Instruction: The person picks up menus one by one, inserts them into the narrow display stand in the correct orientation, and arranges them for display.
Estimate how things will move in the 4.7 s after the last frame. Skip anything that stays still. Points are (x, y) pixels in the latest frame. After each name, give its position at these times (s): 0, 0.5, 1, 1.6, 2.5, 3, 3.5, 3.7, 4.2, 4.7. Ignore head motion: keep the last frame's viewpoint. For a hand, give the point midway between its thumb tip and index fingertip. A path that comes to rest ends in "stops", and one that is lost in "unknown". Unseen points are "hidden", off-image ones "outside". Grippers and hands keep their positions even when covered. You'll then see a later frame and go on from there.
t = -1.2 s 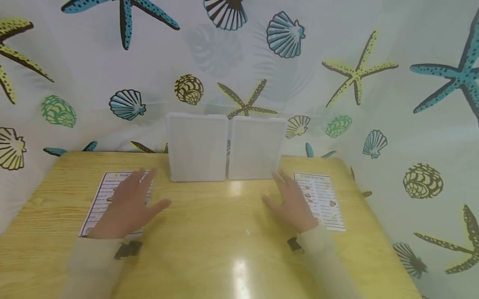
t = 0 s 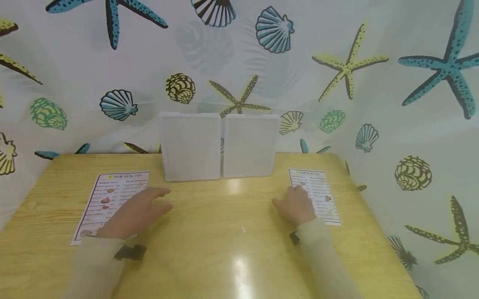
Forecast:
larger white display stand: (191, 147) (191, 147) (191, 147) (191, 148) (191, 149) (183, 149) stops
left hand: (167, 192) (168, 188) (159, 171) (160, 157) (161, 163) (154, 162) (149, 161) (151, 160) (186, 178) (193, 185)
right hand: (265, 192) (267, 194) (266, 194) (267, 195) (267, 195) (267, 195) (268, 195) (268, 194) (271, 180) (294, 171)

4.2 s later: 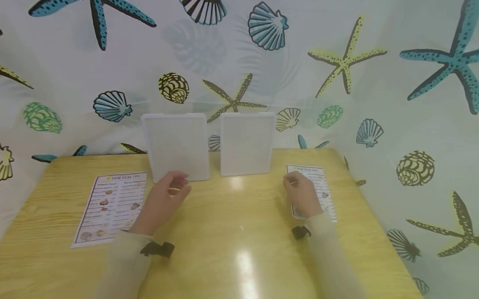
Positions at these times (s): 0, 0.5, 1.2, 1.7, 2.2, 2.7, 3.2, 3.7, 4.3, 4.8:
left hand: (182, 178) (190, 184) (197, 179) (205, 168) (212, 157) (213, 152) stops
right hand: (267, 176) (291, 167) (303, 192) stops

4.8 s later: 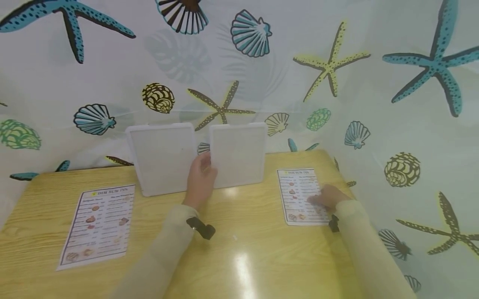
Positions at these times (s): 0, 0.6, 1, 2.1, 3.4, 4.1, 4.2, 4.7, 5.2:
smaller dim sum menu: (302, 196) (297, 197) (293, 186) (294, 169) (296, 170) (295, 171) (296, 169) (295, 177) (296, 172)
right hand: (294, 196) (293, 192) (291, 180) (292, 171) stops

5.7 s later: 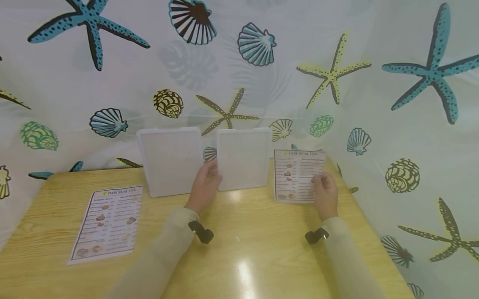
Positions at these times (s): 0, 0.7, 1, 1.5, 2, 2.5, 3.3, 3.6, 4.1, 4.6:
smaller dim sum menu: (298, 177) (296, 174) (293, 171) (287, 165) (283, 167) (283, 180) (283, 176) (280, 182) (283, 177) (286, 161)
right hand: (294, 172) (293, 170) (291, 167) (286, 163) (284, 161) (281, 167) (281, 167) (275, 171) (281, 171) (282, 156)

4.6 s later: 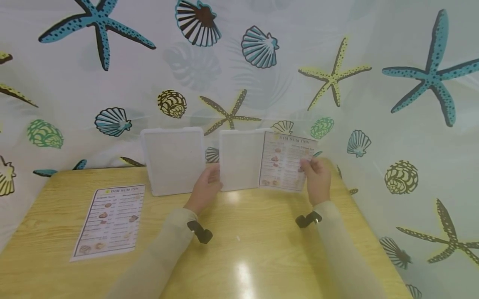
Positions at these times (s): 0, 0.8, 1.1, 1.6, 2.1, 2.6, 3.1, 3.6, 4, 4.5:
smaller dim sum menu: (287, 162) (281, 143) (280, 139) (276, 129) (270, 120) (270, 115) (270, 102) (266, 95) (261, 96) (258, 96)
right hand: (283, 157) (278, 138) (276, 135) (273, 126) (270, 116) (268, 111) (269, 101) (265, 92) (261, 89) (258, 89)

